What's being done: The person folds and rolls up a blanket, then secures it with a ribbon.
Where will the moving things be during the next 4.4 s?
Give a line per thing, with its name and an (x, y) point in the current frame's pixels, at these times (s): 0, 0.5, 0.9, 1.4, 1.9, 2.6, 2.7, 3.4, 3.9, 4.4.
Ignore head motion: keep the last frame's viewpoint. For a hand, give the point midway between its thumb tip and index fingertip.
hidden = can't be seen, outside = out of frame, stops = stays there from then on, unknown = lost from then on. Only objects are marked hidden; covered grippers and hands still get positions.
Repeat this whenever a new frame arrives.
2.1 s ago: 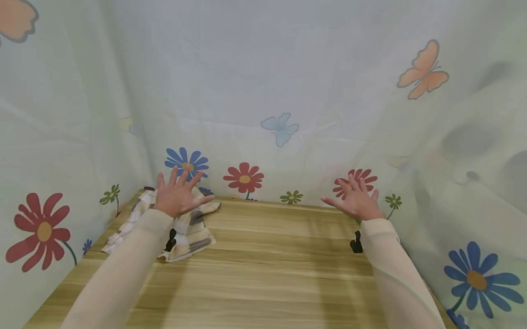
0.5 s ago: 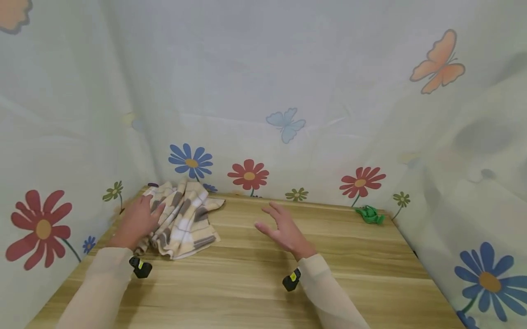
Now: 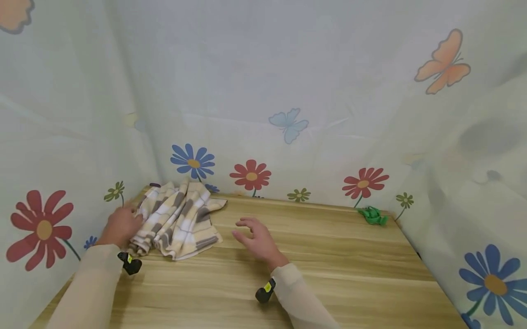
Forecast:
beige plaid blanket: (175, 220) (175, 220) (173, 218) (172, 219) (173, 217) (182, 221) (189, 222) (238, 234) (252, 240) (254, 242)
left hand: (137, 212) (127, 214) (129, 221) (133, 222) (132, 222) (146, 224) (151, 225) (187, 235) (175, 237) (157, 235)
right hand: (230, 226) (213, 219) (208, 218) (205, 217) (203, 220) (220, 231) (227, 232) (283, 250) (325, 260) (354, 259)

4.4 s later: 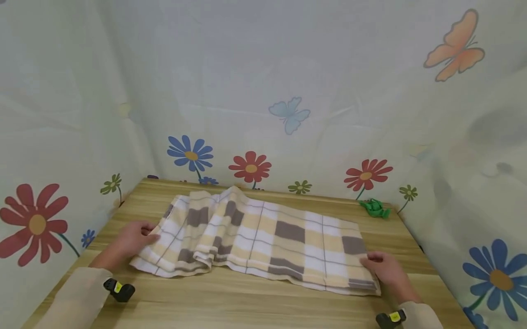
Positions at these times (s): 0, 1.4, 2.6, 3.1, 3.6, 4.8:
beige plaid blanket: (251, 240) (250, 266) (254, 270) (254, 271) (253, 271) (256, 255)
left hand: (155, 230) (103, 252) (101, 273) (100, 276) (102, 274) (125, 172)
right hand: (355, 253) (399, 277) (410, 307) unknown

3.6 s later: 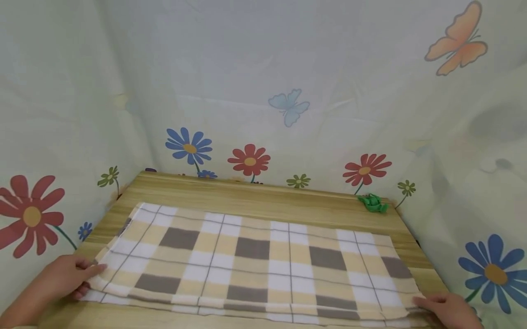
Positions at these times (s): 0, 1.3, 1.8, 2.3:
beige plaid blanket: (251, 265) (254, 249) (254, 243) (254, 243)
left hand: (100, 267) (122, 165) (144, 161) unknown

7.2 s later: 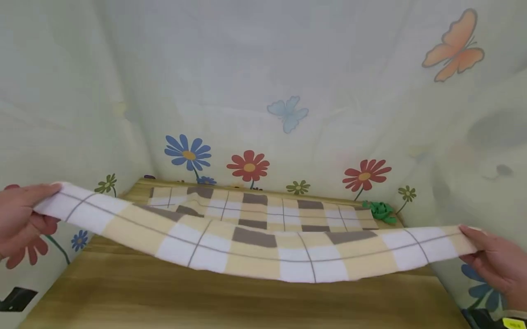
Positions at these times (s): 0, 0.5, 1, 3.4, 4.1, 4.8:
beige plaid blanket: hidden (253, 255) (251, 251) (252, 234) stops

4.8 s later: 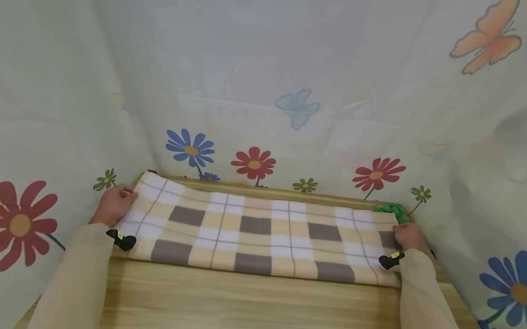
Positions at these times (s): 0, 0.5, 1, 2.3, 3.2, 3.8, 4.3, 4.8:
beige plaid blanket: (257, 233) (257, 233) (257, 233) (252, 235) (255, 234) (256, 235) (257, 250) (257, 251)
left hand: (136, 192) (136, 193) (170, 200) (173, 229) (132, 206) (129, 195) (140, 187) (161, 199)
right hand: (389, 226) (389, 233) (352, 207) (304, 250) (381, 242) (387, 236) (392, 283) (377, 264)

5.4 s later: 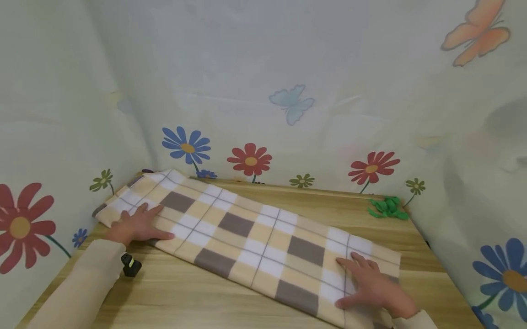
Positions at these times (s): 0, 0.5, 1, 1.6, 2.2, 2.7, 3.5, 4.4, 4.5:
beige plaid blanket: (245, 244) (236, 239) stops
left hand: (165, 219) (156, 214) (178, 225) (240, 269) (284, 297) (352, 328) (369, 319) (343, 262) (339, 255)
right hand: (331, 277) (317, 272) (345, 247) (355, 247) (355, 240) (354, 238) (357, 244) (365, 217) (368, 216)

